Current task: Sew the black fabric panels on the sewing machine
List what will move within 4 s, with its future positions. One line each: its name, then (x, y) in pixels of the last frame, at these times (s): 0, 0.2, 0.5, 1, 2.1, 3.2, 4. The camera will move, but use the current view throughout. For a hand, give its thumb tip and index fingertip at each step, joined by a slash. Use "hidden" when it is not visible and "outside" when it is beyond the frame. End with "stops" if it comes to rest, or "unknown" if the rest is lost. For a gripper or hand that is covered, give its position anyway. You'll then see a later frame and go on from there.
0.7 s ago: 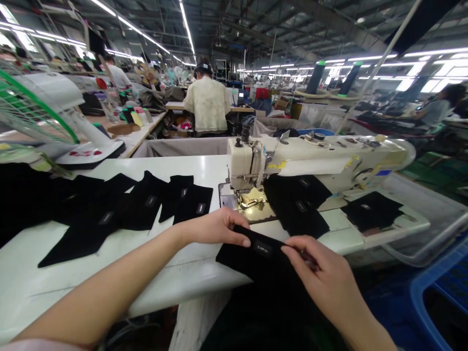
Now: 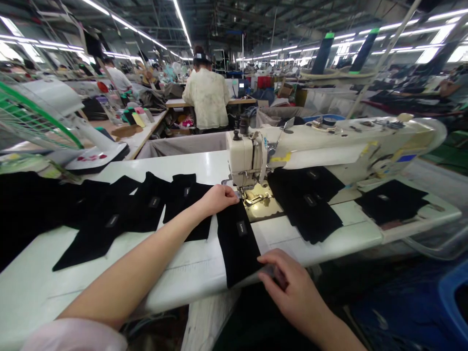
black fabric panel with label: (238, 240) (239, 242) (238, 239) (238, 239) (238, 234) (237, 219) (233, 199)
metal thread snips: (276, 276) (279, 279) (268, 272) (267, 273) (266, 267) (266, 266) (284, 230)
left hand: (238, 201)/(234, 205) (238, 200)/(234, 204) (238, 198)/(232, 203) (239, 199)/(234, 203) (238, 196)/(232, 202) (249, 268)/(257, 255) (246, 237)/(253, 229)
right hand: (266, 272)/(258, 267) (270, 271)/(259, 270) (272, 268)/(258, 270) (271, 271)/(258, 269) (271, 267)/(259, 266) (269, 263)/(252, 253) (280, 226)/(272, 222)

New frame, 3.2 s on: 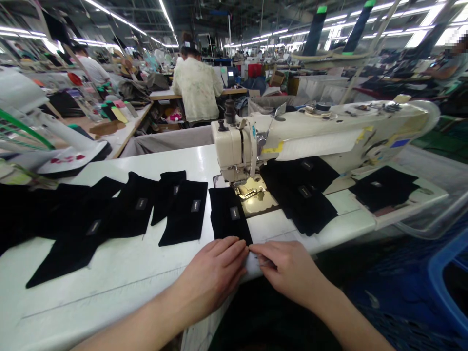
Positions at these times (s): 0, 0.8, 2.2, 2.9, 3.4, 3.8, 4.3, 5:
black fabric panel with label: (229, 217) (224, 196) (215, 177) (196, 179) (180, 186) stops
black fabric panel with label: (307, 201) (307, 201) (314, 193) (301, 221) (255, 266) (239, 236) (230, 241) (230, 237)
metal thread snips: (262, 262) (279, 225) (359, 211) (352, 238) (329, 261) (299, 246) (274, 271) (268, 270)
left hand: (244, 267)/(252, 252) (240, 236)/(247, 226) (230, 201)/(236, 197) (210, 206)/(214, 197) (239, 258)/(242, 249) (227, 198)/(226, 201) (233, 195)/(231, 197) (231, 195)/(227, 200)
right hand: (265, 259)/(247, 251) (275, 221)/(266, 217) (341, 199)/(341, 197) (322, 224)/(318, 216) (294, 248)/(290, 244) (276, 246)/(275, 243) (259, 265)/(257, 269) (262, 261)/(254, 266)

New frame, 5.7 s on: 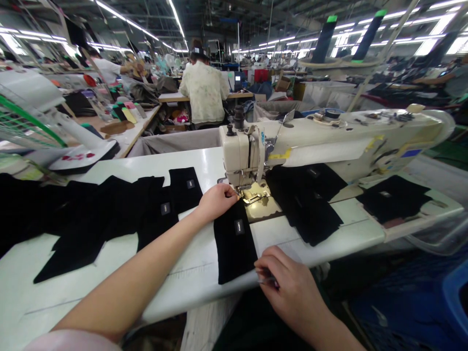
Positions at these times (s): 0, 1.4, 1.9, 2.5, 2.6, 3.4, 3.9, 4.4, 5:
black fabric panel with label: (234, 240) (233, 237) (233, 235) (233, 223) (233, 222) (227, 199) (222, 184) (219, 179) (213, 176)
metal thread snips: (266, 279) (263, 273) (262, 272) (264, 274) (264, 270) (254, 234) (265, 237) (308, 228) (316, 223)
left hand: (235, 197)/(232, 201) (235, 196)/(233, 199) (233, 198)/(231, 193) (239, 273)/(252, 261) (240, 272)/(252, 260) (241, 235)/(248, 227) (237, 213)/(242, 208) (234, 203)/(240, 200) (228, 201)/(234, 196)
right hand: (267, 275)/(258, 275) (267, 273)/(256, 272) (268, 271)/(255, 269) (266, 272)/(250, 261) (265, 269)/(250, 261) (254, 232)/(246, 226) (272, 236)/(258, 229) (303, 225)/(291, 216) (308, 222)/(313, 214)

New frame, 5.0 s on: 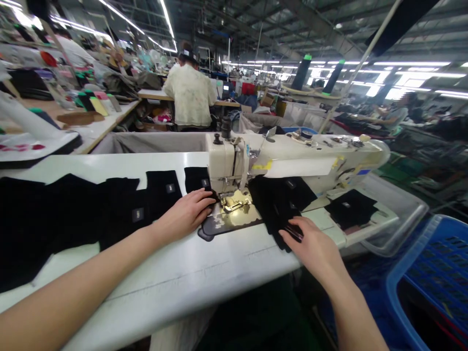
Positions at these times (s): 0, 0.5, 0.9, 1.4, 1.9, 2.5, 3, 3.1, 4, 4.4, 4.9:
black fabric panel with label: (197, 183) (182, 189) stops
black fabric panel with label: (291, 190) (306, 215) (250, 259) (231, 275) (221, 259) (212, 274) (213, 269) (214, 265) (215, 250) stops
metal thread snips: (294, 232) (349, 249) (315, 264) (280, 280) (283, 272) (273, 296) (265, 312) (265, 313) (246, 294) (246, 292) (243, 289)
left hand: (212, 210)/(218, 204) (208, 233)/(209, 237) (241, 242)/(241, 232) (215, 238)/(214, 231) (211, 218)/(209, 218) (209, 220)/(202, 228) (219, 216)/(216, 222) (219, 215)/(215, 221) (217, 206)/(213, 211) stops
right hand: (288, 231)/(292, 223) (322, 226)/(324, 214) unknown

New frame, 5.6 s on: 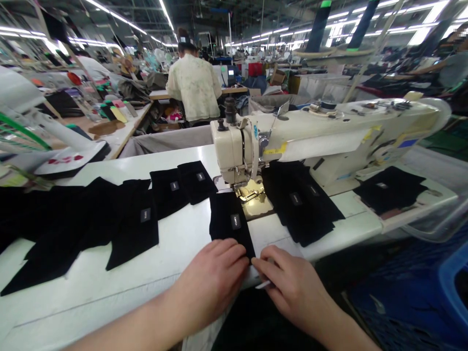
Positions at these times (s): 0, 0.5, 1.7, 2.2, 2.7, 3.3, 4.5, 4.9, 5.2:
black fabric panel with label: (230, 223) (228, 219) (223, 196) (219, 187) (217, 179) (212, 176) (201, 194) stops
black fabric panel with label: (298, 206) (298, 206) (298, 206) (298, 206) (298, 206) (298, 206) (263, 250) (250, 248) (244, 251)
metal thread snips: (263, 282) (260, 272) (255, 249) (278, 258) (281, 255) (333, 229) hidden (300, 259) (298, 261)
left hand: (241, 264)/(249, 262) (240, 272)/(251, 259) (236, 234)/(243, 225) (234, 219)/(240, 214) (230, 207)/(238, 203) (230, 203)/(236, 200) (246, 236)/(255, 239) (240, 232)/(238, 220) (236, 235)/(231, 216)
right hand: (273, 277)/(253, 267) (266, 268)/(250, 260) (263, 250)/(249, 239) (287, 255)/(269, 242) (290, 252)/(271, 241) (324, 223)/(320, 205) (293, 317)/(275, 322) (276, 259)/(276, 247) (275, 264)/(275, 269)

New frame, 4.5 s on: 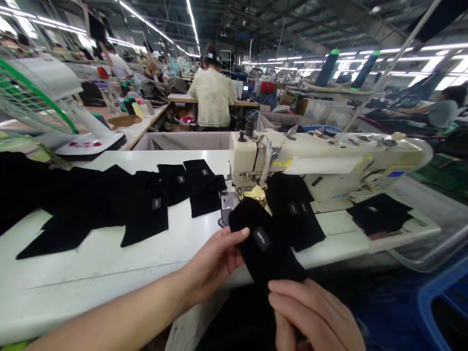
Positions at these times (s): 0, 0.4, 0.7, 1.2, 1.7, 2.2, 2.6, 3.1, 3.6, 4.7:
black fabric panel with label: (263, 247) (251, 245) (246, 247) (250, 243) (247, 234) (248, 242) (245, 237) (223, 223) (223, 229) (237, 238)
metal thread snips: hidden (295, 261) (292, 263) (304, 251) (309, 246) (313, 249) (311, 249) (260, 230) (279, 244) (281, 263)
left hand: (251, 230)/(258, 236) (246, 227)/(244, 219) (243, 228)/(238, 213) (240, 215)/(234, 210) (231, 206)/(225, 205) (228, 207)/(225, 214) (230, 206)/(225, 210) (218, 193)/(213, 198) (215, 189)/(208, 193) (238, 201)/(231, 205)
right hand: (285, 304)/(270, 302) (273, 258)/(273, 249) (272, 262)/(271, 269) (281, 246)/(280, 253) (283, 240)/(282, 241) (289, 243)/(287, 245) (284, 245)/(284, 242) (247, 231)/(248, 234) (258, 239)/(258, 249) (262, 259)/(265, 267)

